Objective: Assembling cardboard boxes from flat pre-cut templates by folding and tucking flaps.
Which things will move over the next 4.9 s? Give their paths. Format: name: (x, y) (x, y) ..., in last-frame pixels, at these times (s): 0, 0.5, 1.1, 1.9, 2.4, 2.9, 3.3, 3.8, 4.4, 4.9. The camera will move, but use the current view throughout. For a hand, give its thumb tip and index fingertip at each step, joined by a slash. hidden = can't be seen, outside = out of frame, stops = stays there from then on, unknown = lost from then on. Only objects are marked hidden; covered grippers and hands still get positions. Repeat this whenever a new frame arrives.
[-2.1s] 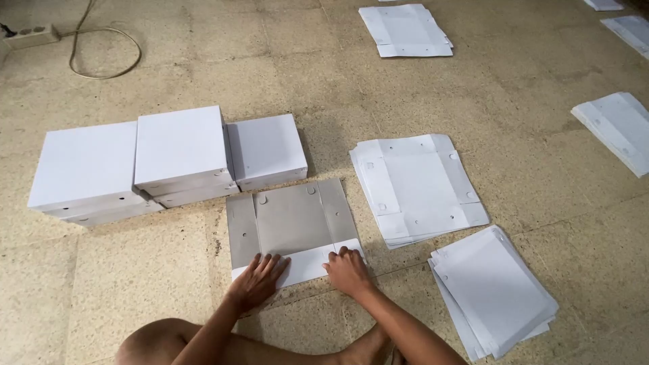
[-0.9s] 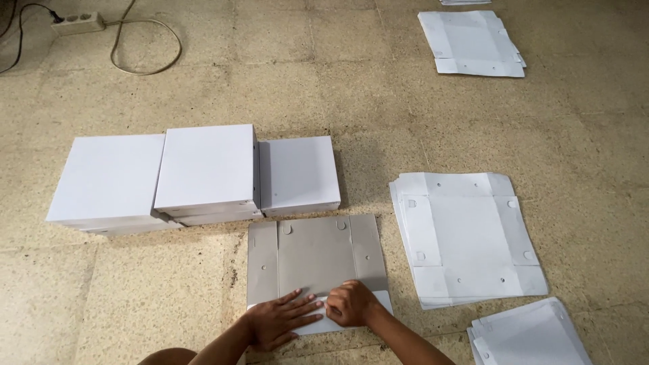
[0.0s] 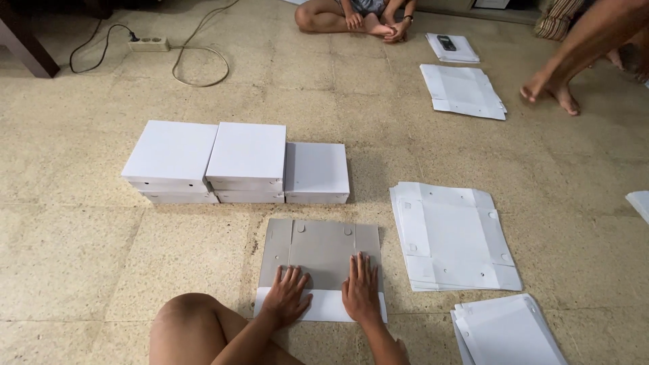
grey and white cardboard box template: (321, 265) (322, 266) (319, 273) (321, 271) (318, 274) (321, 271) (321, 272) (323, 271) (320, 282) (319, 291)
left hand: (313, 296)/(307, 275) (313, 292)/(308, 258) (279, 256)/(292, 249) (279, 248)/(291, 227) (281, 255)/(291, 252) (294, 266)/(291, 254) (284, 254)/(287, 248) (291, 234)/(303, 210) (278, 260)/(294, 248) (306, 261)/(308, 257)
right hand: (345, 279)/(352, 257) (347, 279)/(355, 256) (357, 262)/(354, 255) (357, 259)/(364, 229) (355, 270)/(354, 267) (358, 260)/(357, 240) (359, 258)/(358, 240) (356, 260)/(355, 225) (360, 259)/(353, 242) (343, 262)/(349, 261)

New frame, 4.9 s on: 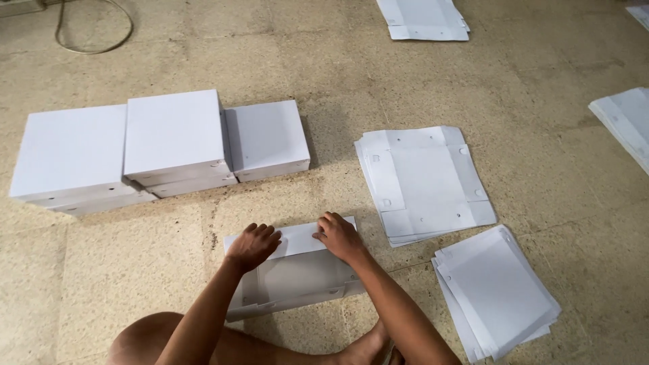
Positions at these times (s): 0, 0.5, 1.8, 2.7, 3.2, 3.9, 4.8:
grey and white cardboard box template: (295, 272) (290, 266) (288, 264) (282, 282) (290, 261) (291, 252) (294, 255)
left hand: (274, 243)/(276, 238) (272, 237)/(280, 226) (255, 289)/(266, 264) (312, 357)/(312, 322) (303, 333)/(285, 297) (276, 316)/(267, 293) (280, 324)/(265, 294)
right hand: (315, 237)/(322, 233) (313, 238)/(326, 229) (306, 251)/(310, 212) (347, 267)/(355, 276) (357, 262)/(364, 250) (347, 271)/(349, 269) (330, 288)/(340, 267)

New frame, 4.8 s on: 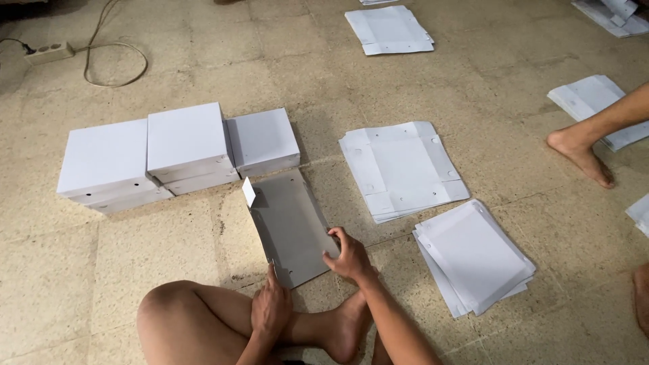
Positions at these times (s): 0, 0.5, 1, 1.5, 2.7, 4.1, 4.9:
left hand: (282, 288)/(269, 264) (286, 288)/(274, 264) (287, 292)/(276, 265) (288, 291)/(277, 264) (290, 289)/(279, 264) (266, 271)/(267, 274) (261, 262)/(261, 258)
right hand: (323, 253)/(330, 235) (330, 245)/(335, 229) (325, 247)/(331, 236) (327, 247)/(330, 237) (344, 238)/(340, 225) (325, 248)/(327, 233) (332, 241)/(337, 219)

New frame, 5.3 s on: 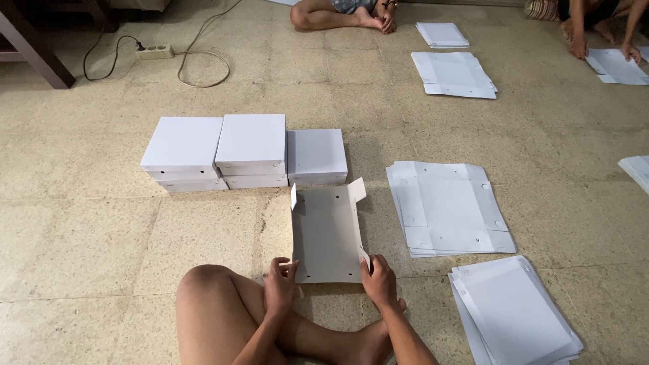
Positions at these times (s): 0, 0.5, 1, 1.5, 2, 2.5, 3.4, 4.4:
grey and white cardboard box template: (328, 232) (323, 234) (320, 234) (324, 238) (323, 236) (325, 236) (325, 237) (302, 241)
left hand: (297, 261)/(290, 262) (292, 258)/(291, 273) (310, 268)/(293, 261) (297, 280)/(293, 257) (295, 283)/(289, 257) (290, 291)/(293, 255) (299, 282)/(290, 257) (328, 296)/(318, 287)
right hand: (363, 260)/(366, 261) (348, 273)/(354, 256) (353, 265)/(360, 251) (342, 279)/(359, 252) (344, 278)/(354, 256) (347, 279)/(354, 261) (347, 279)/(354, 262) (325, 302)/(324, 279)

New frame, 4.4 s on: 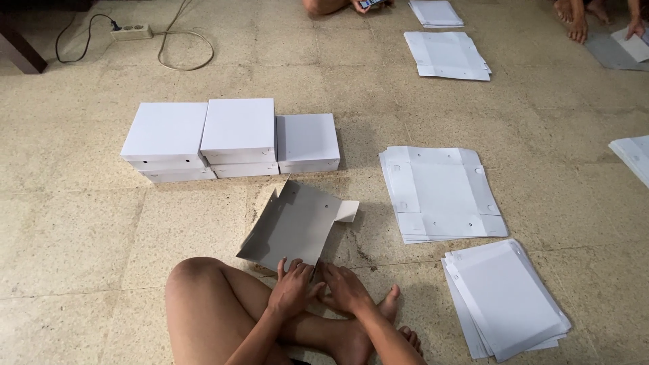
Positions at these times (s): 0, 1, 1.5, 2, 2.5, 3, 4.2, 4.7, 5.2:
grey and white cardboard box template: (294, 229) (293, 225) (301, 228) (294, 233) (292, 239) (296, 224) (314, 229) (310, 227) (309, 227)
left hand: (322, 284)/(312, 275) (261, 266)/(264, 259) (263, 265)/(262, 238) (292, 276)/(300, 245) (304, 288)/(312, 288) (289, 268)/(286, 270) (282, 270)/(280, 245) (279, 265)/(274, 247) (280, 271)/(274, 257)
right hand: (319, 290)/(317, 267) (341, 250)/(346, 248) (346, 251)/(346, 241) (317, 278)/(320, 256) (331, 263)/(352, 234) (345, 251)/(354, 237) (342, 255)/(349, 239) (332, 266)/(343, 238) (331, 264)/(342, 241)

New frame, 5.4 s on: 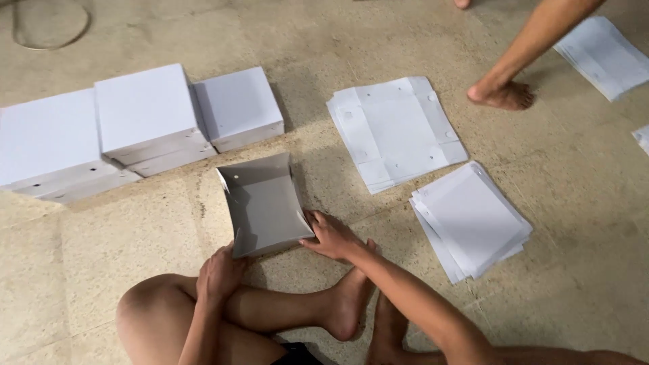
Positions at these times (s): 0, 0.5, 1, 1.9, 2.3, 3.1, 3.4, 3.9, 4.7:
grey and white cardboard box template: (264, 208) (260, 204) (260, 205) (266, 202) (249, 210) (259, 208) (261, 209) (267, 205) (269, 201)
left hand: (248, 257)/(239, 245) (245, 257)/(234, 249) (248, 257)/(236, 257) (260, 251)/(238, 218) (293, 252)/(288, 233) (265, 259)/(273, 242) (265, 250)/(230, 244) (252, 252)/(248, 241) (266, 252)/(261, 232)
right hand: (301, 241)/(307, 217) (301, 243)/(303, 207) (301, 244)/(301, 211) (302, 248)/(307, 212) (303, 238)/(295, 228) (313, 231)/(317, 212) (304, 233)/(309, 209) (308, 227)/(305, 207) (314, 219)/(326, 193)

